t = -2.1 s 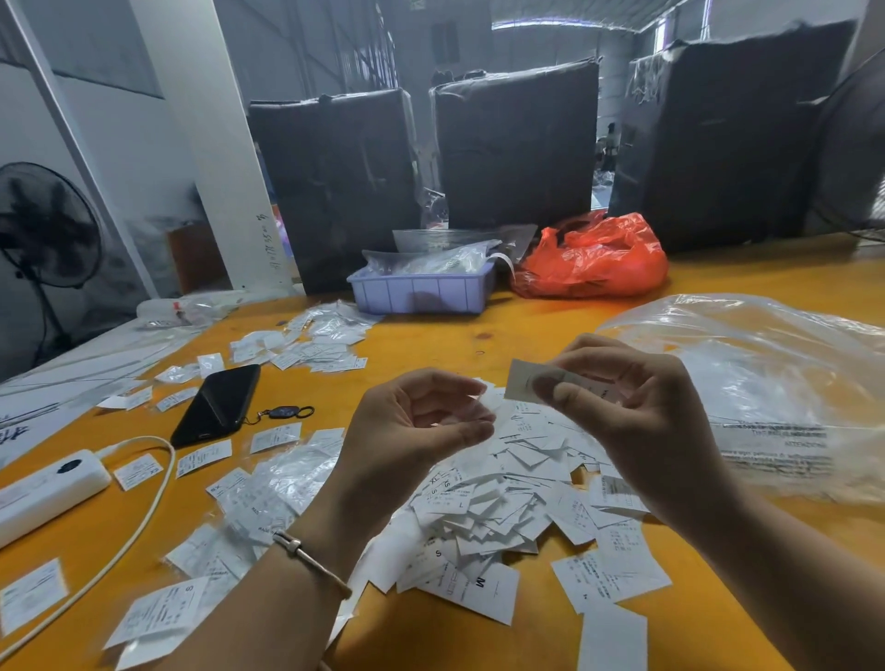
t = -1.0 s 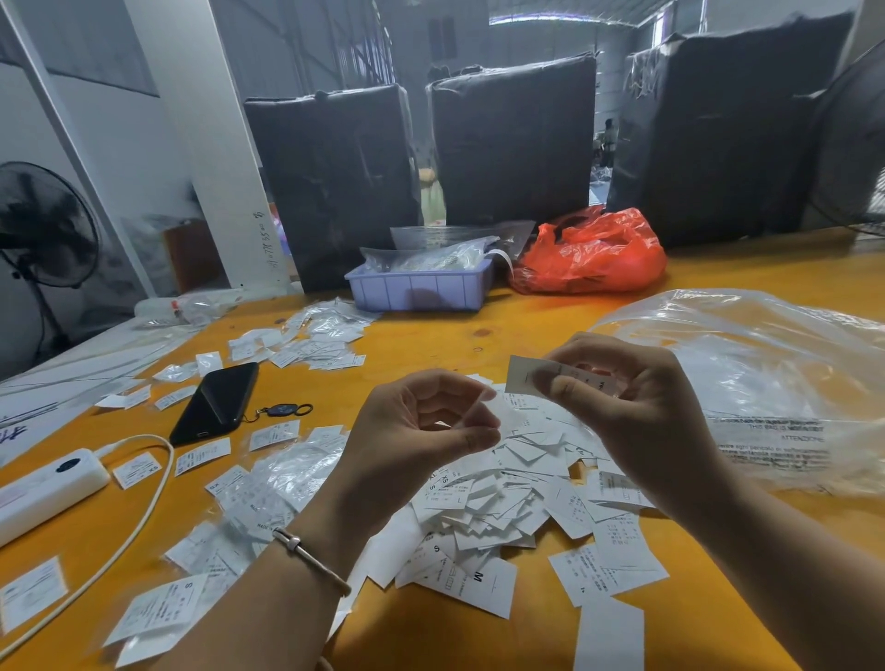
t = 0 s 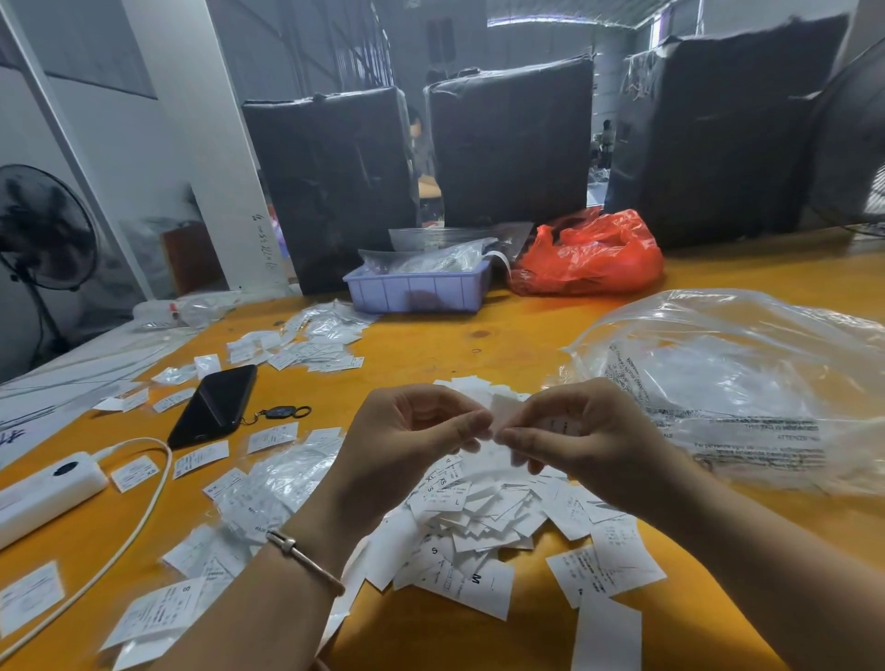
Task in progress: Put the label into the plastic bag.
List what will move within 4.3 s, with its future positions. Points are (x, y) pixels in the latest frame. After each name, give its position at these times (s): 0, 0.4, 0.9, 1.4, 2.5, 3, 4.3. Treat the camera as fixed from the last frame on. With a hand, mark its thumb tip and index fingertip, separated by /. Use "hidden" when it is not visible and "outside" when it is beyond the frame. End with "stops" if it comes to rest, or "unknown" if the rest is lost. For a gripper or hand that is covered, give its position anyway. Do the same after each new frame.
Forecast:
white printed label: (557, 426) (573, 372) (523, 376) (530, 383) (468, 451) hidden hidden
small clear plastic bag: (495, 419) (498, 423) (508, 447) (504, 444) (474, 445) hidden hidden
left hand: (488, 422)/(489, 421) (491, 433)/(484, 417) (499, 443)/(497, 425) (494, 433)/(493, 420) (489, 424)/(489, 418) (364, 451)/(370, 455) (433, 418)/(428, 412)
right hand: (498, 437)/(497, 445) (536, 371)/(548, 362) (525, 377)/(514, 381) (530, 380)/(516, 383) (504, 416)/(495, 399) (651, 384)/(641, 374) (636, 342)/(630, 352)

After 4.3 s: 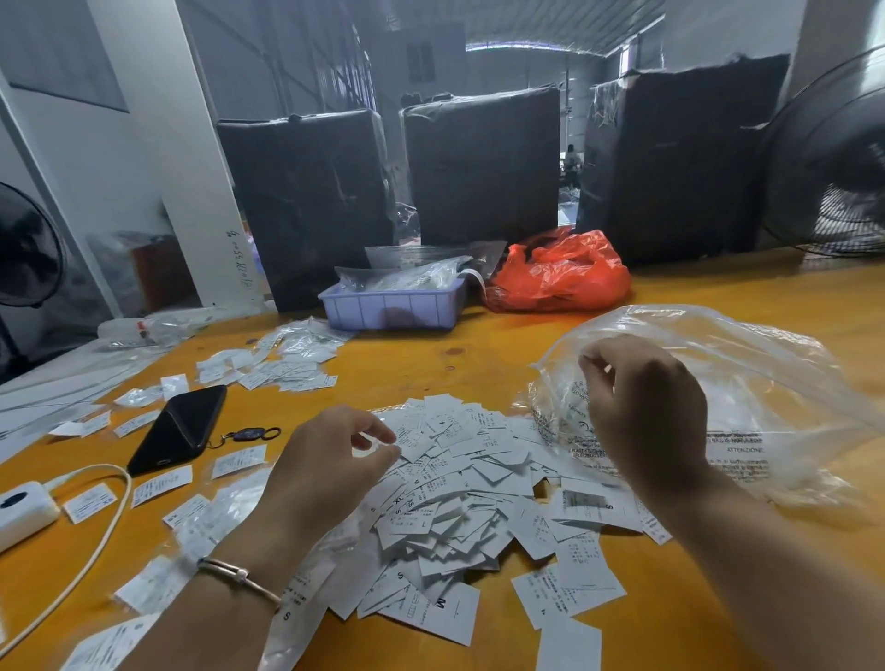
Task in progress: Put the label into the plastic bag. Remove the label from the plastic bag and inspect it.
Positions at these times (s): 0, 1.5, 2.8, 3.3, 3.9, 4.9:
white printed label: hidden hidden (473, 456) (504, 387) (492, 406) (477, 450)
small clear plastic bag: hidden (426, 460) (434, 448) (444, 441) (449, 451) (455, 476)
left hand: (401, 439)/(397, 433) (437, 448)/(419, 458) (427, 449)/(429, 454) (444, 456)/(438, 451) (450, 460)/(447, 452) (464, 471)/(461, 470)
right hand: (597, 361)/(591, 371) (450, 497)/(441, 482) (484, 436)/(488, 441) (490, 393)/(479, 387) (482, 412)/(480, 416) (475, 455)/(468, 464)

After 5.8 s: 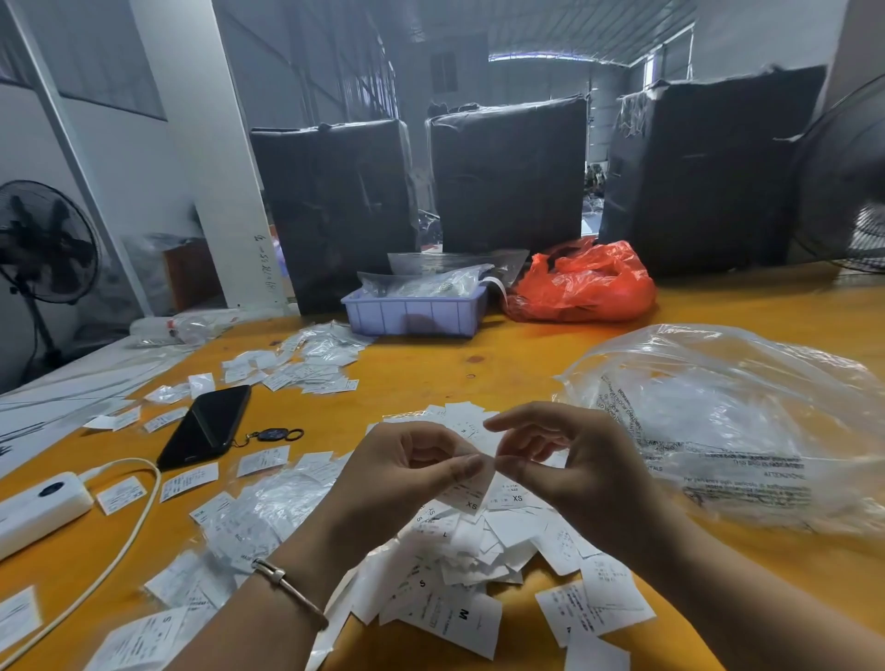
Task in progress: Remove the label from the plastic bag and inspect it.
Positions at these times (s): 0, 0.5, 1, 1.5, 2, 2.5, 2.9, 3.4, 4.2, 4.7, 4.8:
small clear plastic bag: (470, 479) (365, 479) hidden hidden hidden hidden hidden hidden hidden hidden hidden
white printed label: hidden hidden hidden hidden hidden hidden (517, 462) (503, 482) (507, 447) (513, 402) (521, 392)
small clear plastic bag: hidden hidden hidden hidden (489, 473) (453, 458) (457, 461) (464, 458) (475, 459) (472, 473) (476, 481)
left hand: (483, 462)/(483, 459) (376, 440)/(386, 445) (362, 463)/(376, 472) (409, 429)/(407, 420) (492, 471)/(490, 462) (460, 453)/(447, 462) (453, 463)/(457, 449) (464, 468)/(465, 430) (476, 450)/(465, 456) (477, 454)/(476, 453) (488, 470)/(477, 467)
right hand: (494, 460)/(483, 425) (630, 412)/(616, 407) (672, 428)/(658, 428) (603, 399)/(604, 403) (494, 458)/(497, 459) (473, 499)/(522, 480) (521, 448)/(516, 421) (492, 451)/(494, 469) (508, 423)/(491, 445) (525, 412)/(523, 380) (534, 409)/(551, 333)

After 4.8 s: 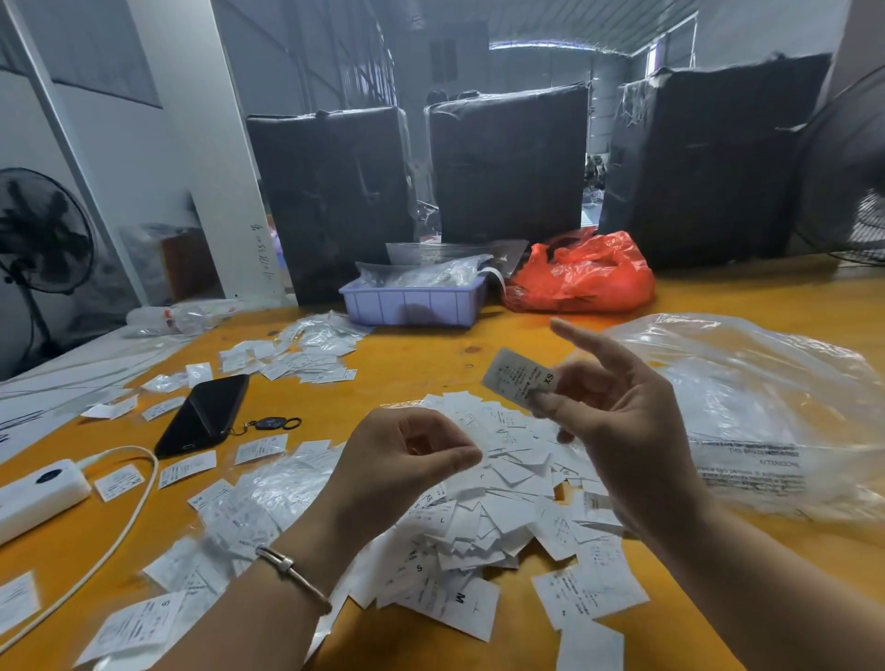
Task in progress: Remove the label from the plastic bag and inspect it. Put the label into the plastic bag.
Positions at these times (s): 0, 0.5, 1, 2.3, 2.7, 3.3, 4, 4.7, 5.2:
white printed label: (519, 379) (532, 396) (502, 404) (494, 413) (516, 416) (508, 397) (521, 436) (486, 453) (479, 463)
small clear plastic bag: (473, 468) (471, 455) (484, 449) (470, 431) (489, 452) (498, 465) (498, 473) (483, 459) (480, 456)
left hand: (485, 457)/(474, 455) (475, 453)/(474, 447) (493, 457)/(494, 447) (497, 466)/(455, 449) (481, 448)/(482, 445) (489, 459)/(486, 447) (489, 461)/(489, 454) (484, 447)/(489, 446) (484, 445)/(486, 430)
right hand: (532, 396)/(549, 321) (511, 412)/(515, 401) (513, 411)/(504, 404) (478, 432)/(474, 428) (505, 406)/(502, 424) (512, 404)/(517, 379) (547, 407)/(523, 410) (506, 425)/(490, 416) (506, 432)/(494, 408)

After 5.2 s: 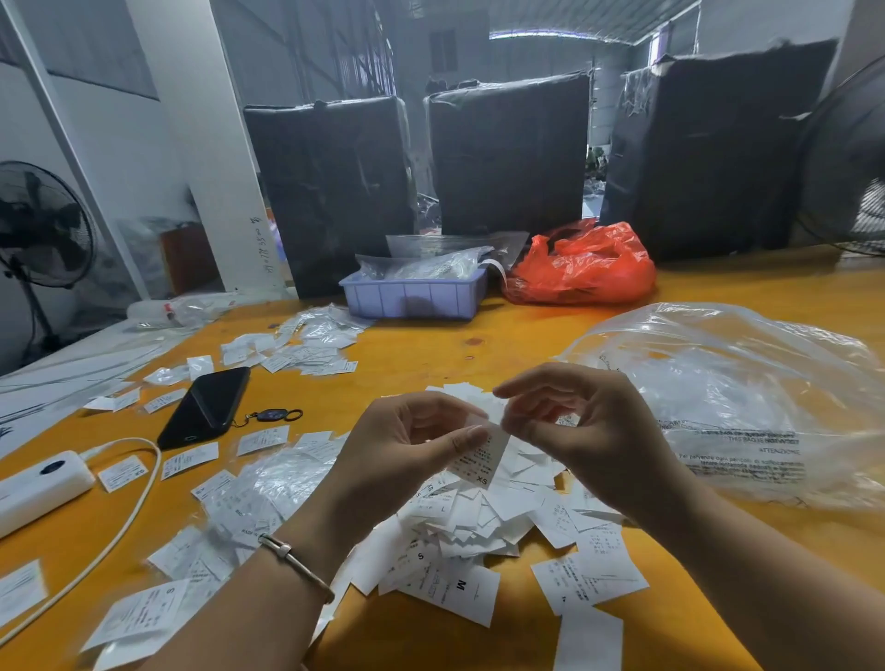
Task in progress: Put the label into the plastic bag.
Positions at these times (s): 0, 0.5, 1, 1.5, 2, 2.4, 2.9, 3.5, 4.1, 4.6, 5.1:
white printed label: (480, 452) (365, 439) hidden hidden hidden hidden hidden hidden hidden hidden hidden
small clear plastic bag: (481, 445) (366, 434) hidden hidden hidden hidden hidden hidden hidden hidden hidden
small clear plastic bag: hidden hidden hidden hidden hidden (545, 388) (481, 452) (454, 438) (452, 436) (438, 426) (433, 422)
left hand: (485, 434)/(487, 420) (367, 403)/(374, 402) (354, 475)/(363, 467) (393, 426)/(392, 412) (423, 438)/(423, 431) (442, 437)/(438, 427) (477, 453)/(471, 443) (444, 440)/(453, 439) (443, 451)/(443, 423) (437, 420)/(434, 430) (435, 429)/(427, 406)
right hand: (507, 421)/(495, 397) (624, 366)/(601, 356) (660, 404)/(656, 399) (674, 406)/(661, 401) (651, 378)/(649, 385) (552, 390)/(564, 381) (492, 441)/(497, 424) (656, 394)/(632, 398) (589, 398)/(587, 377) (469, 488)/(464, 441) (454, 476)/(448, 475)

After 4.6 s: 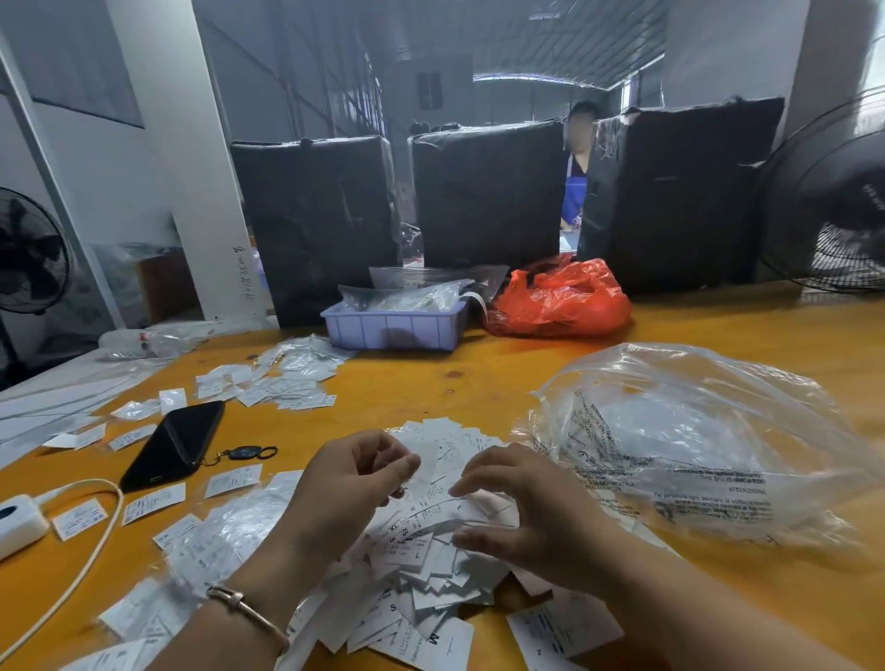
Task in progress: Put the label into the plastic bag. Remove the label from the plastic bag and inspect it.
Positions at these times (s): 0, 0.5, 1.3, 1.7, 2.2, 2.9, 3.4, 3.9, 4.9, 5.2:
white printed label: hidden hidden (482, 490) (484, 507) (458, 499) (466, 519) (509, 425) (469, 442) (483, 442) (476, 488)
small clear plastic bag: (413, 468) (408, 463) (402, 460) (444, 459) (431, 465) (446, 484) (447, 511) (461, 519) (460, 502) (463, 496)
left hand: (413, 461)/(409, 472) (410, 470)/(403, 447) (415, 470)/(406, 430) (447, 484)/(441, 442) (429, 448)/(444, 446) (453, 470)/(455, 471) (456, 492)/(452, 498) (471, 510)/(465, 508) (461, 490)/(463, 489) (454, 478)/(465, 479)
right hand: (443, 533)/(440, 482) (429, 520)/(423, 518) (502, 469)/(473, 465) (467, 459)/(469, 483) (460, 469)/(452, 476) (456, 484)/(451, 491) (508, 428)/(513, 375) (484, 456)/(476, 379) (509, 440)/(469, 426) (462, 461)/(462, 464)

